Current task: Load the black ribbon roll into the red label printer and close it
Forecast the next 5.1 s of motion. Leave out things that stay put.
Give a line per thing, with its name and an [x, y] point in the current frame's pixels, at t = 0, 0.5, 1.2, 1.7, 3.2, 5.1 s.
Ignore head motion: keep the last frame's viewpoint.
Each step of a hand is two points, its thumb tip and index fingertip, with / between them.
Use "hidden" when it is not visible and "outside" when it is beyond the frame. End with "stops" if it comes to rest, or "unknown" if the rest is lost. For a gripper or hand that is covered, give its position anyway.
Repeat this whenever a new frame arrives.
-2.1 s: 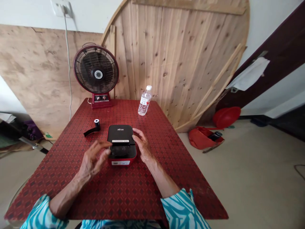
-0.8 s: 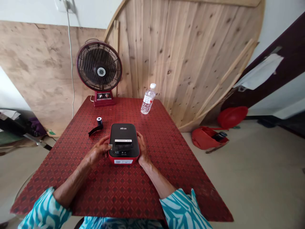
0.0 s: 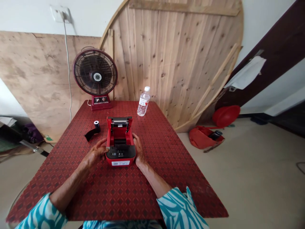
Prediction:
black ribbon roll with white core: [97, 126] [97, 126] [97, 126] hidden [118, 137] [120, 142]
black ribbon roll with white core: [120, 142] [120, 142] [97, 113] [105, 121] stops
left hand: [108, 149]/[108, 139] [122, 142]/[125, 142] [98, 115]/[100, 109] [106, 121]/[107, 119] [119, 142]/[121, 136] [118, 163]/[122, 155]

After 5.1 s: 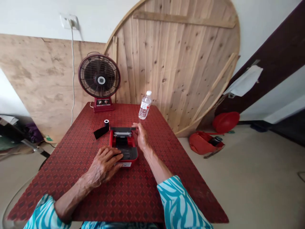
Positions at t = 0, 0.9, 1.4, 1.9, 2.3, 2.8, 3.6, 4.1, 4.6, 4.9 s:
black ribbon roll with white core: [122, 142] [122, 142] [122, 142] [122, 142] [122, 142] [122, 142] [121, 133] [93, 116] [98, 124] [98, 123]
left hand: [120, 163]/[124, 156] [112, 142]/[110, 138] [111, 147]/[110, 139] [111, 148]/[110, 138] [111, 147]/[109, 138] [123, 139]/[126, 142] [121, 138]/[128, 129] [93, 117]/[92, 112] [97, 123]/[98, 120] [103, 124]/[104, 119]

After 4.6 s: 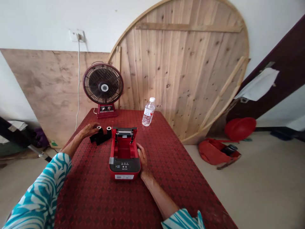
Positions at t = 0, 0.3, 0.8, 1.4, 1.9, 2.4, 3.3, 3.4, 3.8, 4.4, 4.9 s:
black ribbon roll with white core: [109, 132] [109, 132] [103, 126] [124, 146] [125, 148] [123, 151] [124, 154] [124, 153] [124, 152] hidden hidden
left hand: [99, 130]/[100, 127] [105, 131]/[107, 126] [103, 126]/[102, 123] [124, 149]/[126, 143] [124, 150]/[126, 145] [125, 150]/[126, 150] [119, 159]/[121, 159] [120, 162]/[122, 163] [117, 176]/[120, 170] [114, 179]/[119, 170] [108, 165]/[111, 153]
right hand: [139, 149]/[136, 144] [139, 149]/[136, 144] [138, 149]/[135, 143] [138, 148]/[134, 142] [138, 148]/[134, 143] [138, 149]/[134, 143] [138, 148]/[134, 143] [138, 149]/[134, 143] [140, 135]/[137, 131] [135, 149]/[135, 141] [136, 149]/[136, 140]

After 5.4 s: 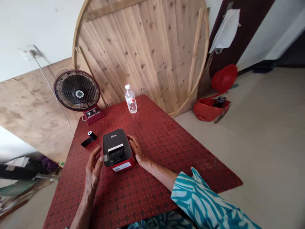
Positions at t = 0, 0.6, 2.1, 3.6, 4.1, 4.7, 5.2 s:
black ribbon roll with white core: [91, 135] [91, 135] [91, 135] [91, 135] [91, 135] [85, 138] [111, 145]
black ribbon roll with white core: hidden hidden [119, 146] [99, 133] stops
left hand: [101, 156]/[99, 147] [105, 155]/[103, 145] [118, 146]/[122, 144] [102, 133]/[103, 131] [90, 139]/[91, 136] [83, 138]/[87, 135] [112, 148]/[114, 143]

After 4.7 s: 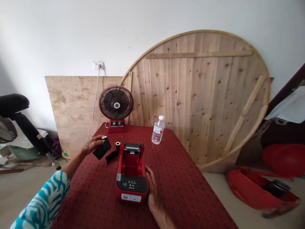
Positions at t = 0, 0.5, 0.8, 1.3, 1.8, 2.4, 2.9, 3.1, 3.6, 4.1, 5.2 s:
black ribbon roll with white core: [105, 142] [129, 164] [129, 165] [129, 168] stops
left hand: [105, 141]/[107, 140] [130, 168]/[132, 164] [131, 168]/[132, 164] [132, 165]/[134, 163] [130, 178]/[130, 180] [128, 193]/[131, 188] [125, 195]/[130, 188] [116, 166]/[116, 162] [121, 165]/[119, 159] [118, 171]/[118, 159] [125, 165]/[127, 162]
right hand: [148, 172]/[144, 166] [146, 172]/[143, 165] [146, 171]/[142, 164] [146, 171]/[143, 164] [146, 171]/[143, 164] [147, 148]/[142, 144] [144, 167]/[144, 161] [144, 166]/[144, 160] [144, 167]/[143, 161] stops

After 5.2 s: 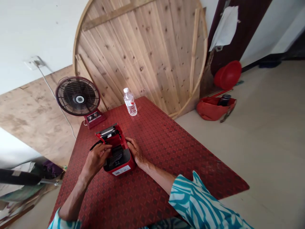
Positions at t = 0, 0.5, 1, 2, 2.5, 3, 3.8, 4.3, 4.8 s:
black ribbon roll with white core: [116, 151] [115, 149] [82, 143] hidden hidden [91, 144] stops
black ribbon roll with white core: hidden hidden hidden [98, 138] [88, 146] [115, 149] [116, 150] [114, 150] hidden
left hand: [108, 152]/[109, 149] [117, 150]/[121, 149] [85, 145]/[84, 136] [100, 138]/[100, 136] [88, 149]/[89, 143] [115, 149]/[116, 145] [113, 159]/[117, 157] [117, 173]/[118, 164] [117, 174]/[117, 165]
right hand: [128, 143]/[124, 138] [128, 142]/[124, 138] [129, 143]/[125, 139] [129, 143]/[125, 140] [128, 143]/[125, 139] [128, 143]/[124, 139] [128, 143]/[124, 139] [126, 130]/[123, 128] [124, 141]/[122, 139]

